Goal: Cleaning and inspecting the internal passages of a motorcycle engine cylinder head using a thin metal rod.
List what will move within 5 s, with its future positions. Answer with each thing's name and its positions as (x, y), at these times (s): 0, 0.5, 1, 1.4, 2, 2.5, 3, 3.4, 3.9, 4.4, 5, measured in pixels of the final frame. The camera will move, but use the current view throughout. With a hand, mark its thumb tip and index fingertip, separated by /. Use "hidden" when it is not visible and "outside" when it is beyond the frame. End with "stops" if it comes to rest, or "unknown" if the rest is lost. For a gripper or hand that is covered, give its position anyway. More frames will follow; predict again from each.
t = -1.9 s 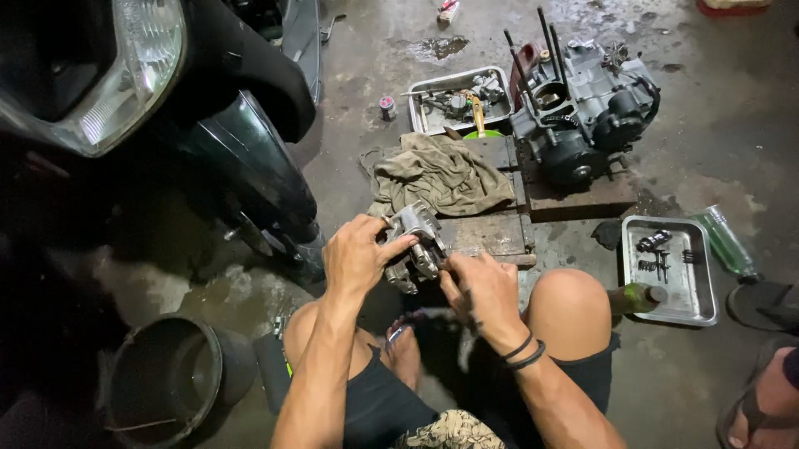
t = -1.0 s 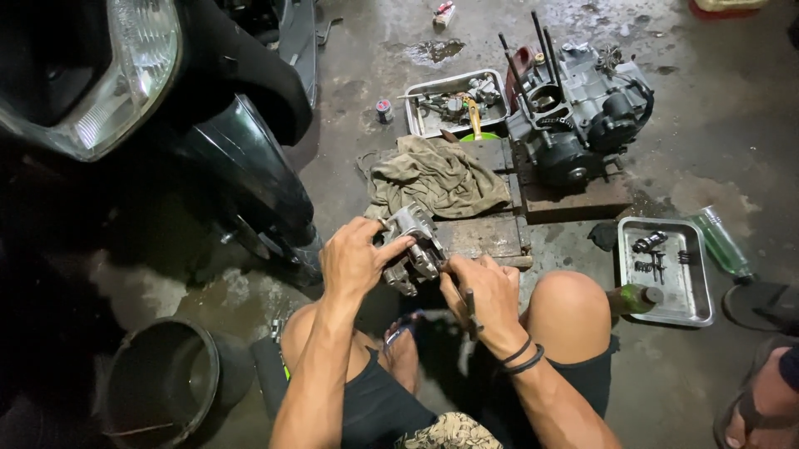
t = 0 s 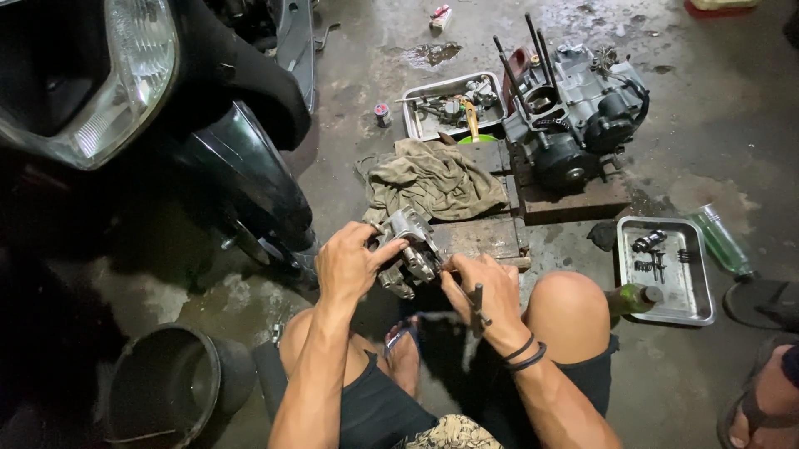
silver cylinder head: (407, 252) (407, 252) (409, 252) (408, 251) (405, 249) (402, 246) (391, 239) stops
thin T-handle metal rod: (464, 298) (462, 302) (465, 297) (466, 299) (468, 301) (478, 301) (476, 294) (468, 294) (474, 279) (459, 234) (453, 232)
left hand: (401, 247)/(378, 242) (404, 248)/(380, 242) (406, 249)/(381, 242) (403, 247)/(378, 240) (402, 241)/(377, 235) (399, 226)/(373, 233) (370, 207)/(357, 238) (362, 209)/(355, 238) (364, 208)/(355, 232) (372, 207)/(360, 225) (372, 205)/(360, 227)
right hand: (443, 275)/(449, 276) (438, 282)/(448, 286) (445, 280)/(449, 281) (445, 287)/(451, 288) (449, 283)/(453, 285) (456, 278)/(460, 280) (455, 272)/(457, 267) (453, 278)/(461, 279) (441, 260)/(443, 251) (446, 236)/(451, 241) (427, 242)/(434, 250)

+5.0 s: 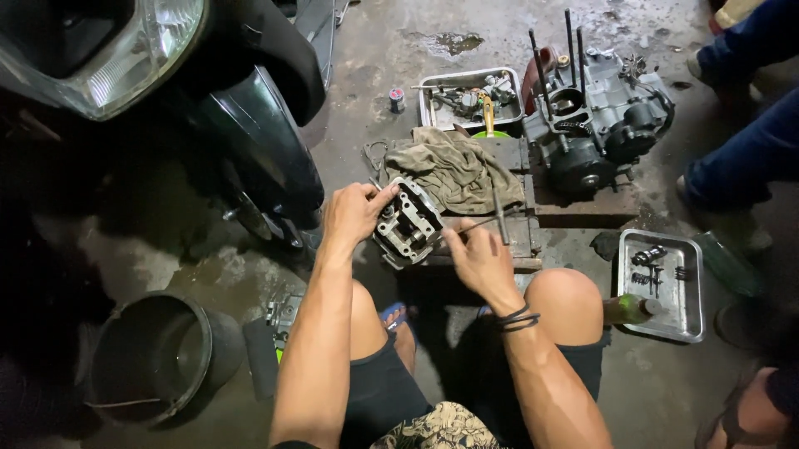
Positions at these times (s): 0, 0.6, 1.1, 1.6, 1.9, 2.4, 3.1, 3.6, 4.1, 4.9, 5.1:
right hand: (447, 233)/(452, 242) (446, 228)/(451, 234) (445, 232)/(448, 238) (441, 233)/(440, 238) (440, 232)/(440, 239) (440, 233)/(439, 239) (441, 236)/(438, 240) (442, 238)/(438, 241) (443, 245)/(443, 247) (464, 233)/(466, 245) (458, 242)/(462, 251)

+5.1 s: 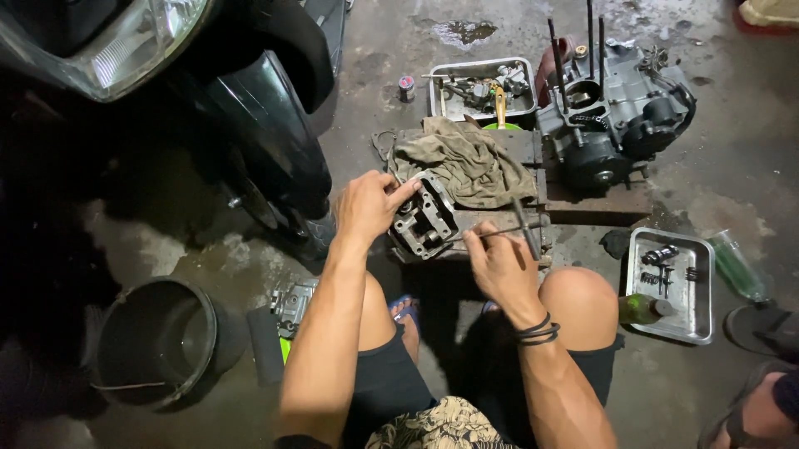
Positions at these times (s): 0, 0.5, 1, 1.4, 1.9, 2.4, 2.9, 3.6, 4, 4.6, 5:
thin T-handle metal rod: (496, 233) (498, 238) (501, 232) (511, 232) (515, 226) (506, 226) (501, 234) (503, 245) stops
left hand: (416, 187)/(394, 198) (420, 188)/(398, 197) (423, 191)/(401, 198) (431, 192)/(404, 198) (435, 194)/(408, 197) (435, 192)/(407, 197) (440, 191)/(410, 196) (444, 186)/(414, 194) stops
right hand: (469, 237)/(472, 247) (472, 237)/(474, 245) (475, 235)/(478, 243) (489, 232)/(491, 243) (487, 228)/(488, 237) (476, 232)/(481, 240) (479, 231)/(483, 242) (479, 238)/(482, 246) (478, 238)/(483, 256) (479, 239)/(483, 244) (474, 238)/(478, 241)

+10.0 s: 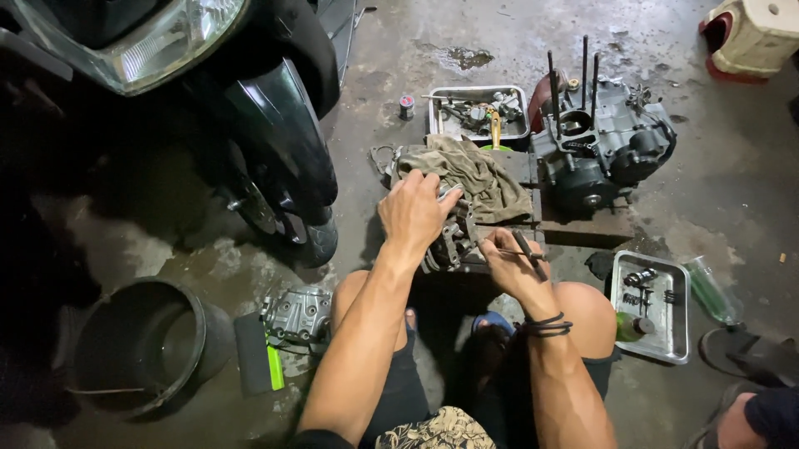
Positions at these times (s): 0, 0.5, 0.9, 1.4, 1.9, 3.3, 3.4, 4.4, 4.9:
silver cylinder head: (447, 229) (450, 228) (447, 229) (449, 229) (449, 230) (446, 231) (445, 231) (425, 223) (423, 225)
thin T-handle metal rod: (511, 252) (516, 245) (518, 252) (515, 250) (515, 250) (509, 254) (507, 260) (549, 208) (559, 220)
left hand: (459, 193)/(433, 197) (464, 194)/(436, 199) (459, 195)/(431, 200) (460, 198)/(433, 203) (461, 198)/(434, 203) (457, 201)/(428, 206) (458, 200)/(428, 206) (439, 199)/(396, 204) (424, 190)/(393, 196)
right hand: (486, 244)/(489, 256) (486, 241)/(489, 253) (485, 242)/(491, 257) (489, 241)/(492, 258) (489, 245)/(491, 258) (488, 249)/(488, 255) (485, 252)/(486, 259) (514, 183)/(540, 212) (520, 202)/(532, 217)

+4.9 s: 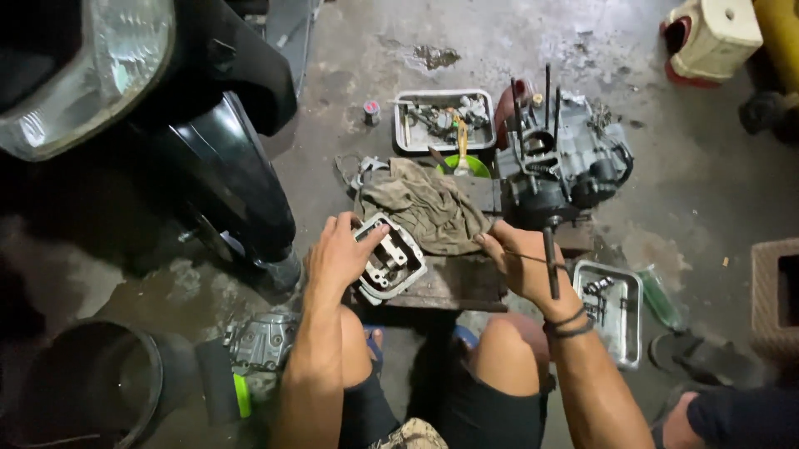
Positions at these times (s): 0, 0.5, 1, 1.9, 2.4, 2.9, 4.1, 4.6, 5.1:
silver cylinder head: (387, 259) (383, 260) (383, 267) (384, 265) (389, 271) (389, 270) (408, 274) (414, 272) (416, 274)
thin T-handle metal rod: (524, 256) (468, 268) (478, 280) (515, 274) (481, 249) (474, 230) (519, 292) (478, 283) (462, 282)
left hand: (386, 226)/(355, 225) (398, 250)/(353, 224) (396, 269)/(367, 228) (394, 254)/(370, 225) (379, 242)/(351, 228) (375, 249)/(364, 243) (413, 230)/(388, 241) (417, 235)/(396, 240) (417, 236)/(398, 240)
right hand: (485, 236)/(498, 250) (441, 241)/(447, 237) (449, 241)/(434, 232) (483, 232)/(464, 231) (485, 234)/(470, 223) (475, 242)/(463, 243) (502, 275)/(476, 279) (462, 271)/(457, 288) (446, 270)/(457, 291)

